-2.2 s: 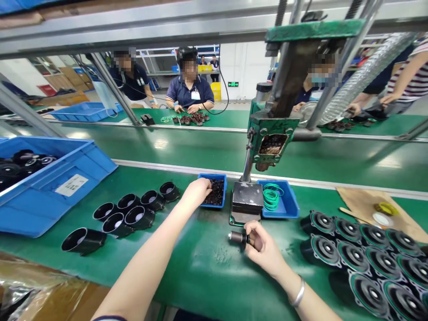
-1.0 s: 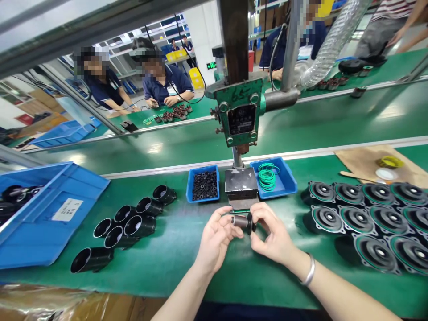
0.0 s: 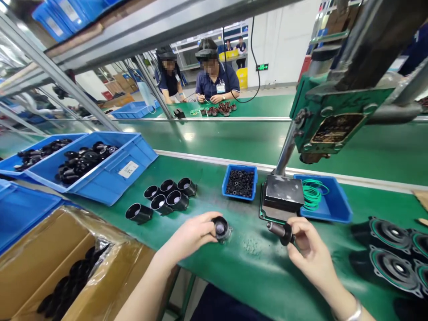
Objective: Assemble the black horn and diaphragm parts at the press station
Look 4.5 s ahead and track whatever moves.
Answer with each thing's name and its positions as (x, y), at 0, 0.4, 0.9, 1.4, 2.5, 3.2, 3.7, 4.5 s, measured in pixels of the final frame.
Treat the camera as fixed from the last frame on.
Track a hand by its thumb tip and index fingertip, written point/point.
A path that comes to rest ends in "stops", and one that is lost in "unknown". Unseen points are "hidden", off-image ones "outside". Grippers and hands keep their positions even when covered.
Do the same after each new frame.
black flanged horn housing: (221, 228) (228, 227) (223, 223) (222, 221) (248, 241) (262, 244) (272, 246) (269, 242)
metal cylinder core with black disc: (280, 231) (280, 232) (279, 232) (279, 234) (272, 247) (273, 245) (273, 244) (272, 241)
left hand: (216, 235)/(218, 237) (230, 240)/(222, 203) (226, 240)/(220, 201) (227, 236)/(220, 201) (251, 243)/(251, 233) (303, 252)/(299, 229) (276, 261)/(271, 233) (276, 257)/(271, 233)
right hand: (288, 240)/(293, 236) (287, 242)/(292, 236) (287, 243)/(292, 237) (287, 244)/(291, 239) (267, 261)/(273, 249) (240, 244)/(238, 218) (331, 252)/(307, 257) (329, 184)/(324, 184)

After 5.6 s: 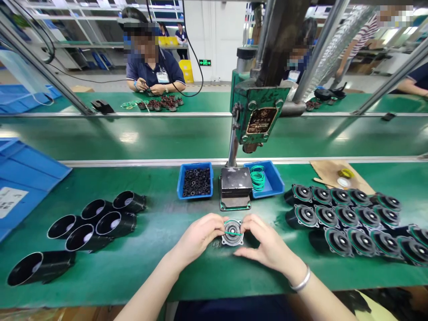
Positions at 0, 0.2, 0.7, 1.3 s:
black flanged horn housing: (232, 234) (232, 232) (231, 237) (319, 169)
metal cylinder core with black disc: (232, 231) (232, 230) (233, 235) (321, 165)
green O-ring: (232, 235) (232, 240) (231, 244) hidden
left hand: (222, 231)/(225, 234) (220, 236)/(227, 239) (231, 255)/(226, 211) (228, 238)/(225, 210)
right hand: (237, 249)/(241, 235) (238, 247)/(239, 241) (233, 253)/(229, 224) (317, 175)/(310, 160)

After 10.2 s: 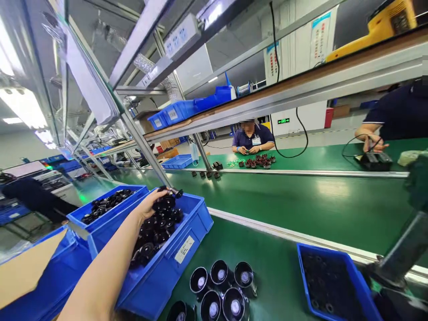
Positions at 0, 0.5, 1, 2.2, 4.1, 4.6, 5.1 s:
bunch of metal cores with black discs: (165, 202) (219, 299) outside outside outside stops
left hand: (173, 190)/(174, 189) (231, 300)/(230, 275) unknown

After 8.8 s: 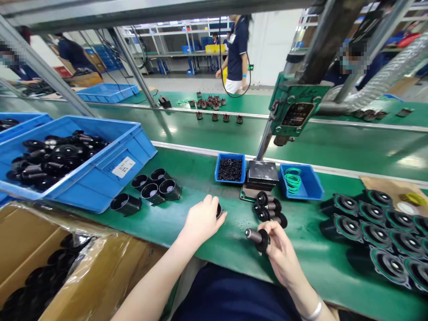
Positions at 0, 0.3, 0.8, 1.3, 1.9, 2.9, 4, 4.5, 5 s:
metal cylinder core with black disc: (257, 238) (256, 238) (255, 233) (246, 230) (237, 228) (241, 226) (241, 226) (243, 229) (242, 231)
black flanged horn housing: (217, 210) (229, 227) (231, 229) (234, 229) (236, 230) (238, 229) (240, 229) (239, 232) (239, 233)
green O-ring: hidden hidden hidden hidden hidden (293, 177) (240, 235) stops
left hand: (223, 213)/(218, 210) (229, 215)/(233, 216) (235, 231)/(236, 216) unknown
right hand: (267, 243)/(267, 235) (263, 243)/(266, 236) (254, 240)/(252, 233) (200, 242)/(199, 209) (277, 235)/(263, 230) (297, 177)/(294, 183) (247, 243)/(244, 238) (250, 229)/(244, 211) (271, 243)/(263, 235)

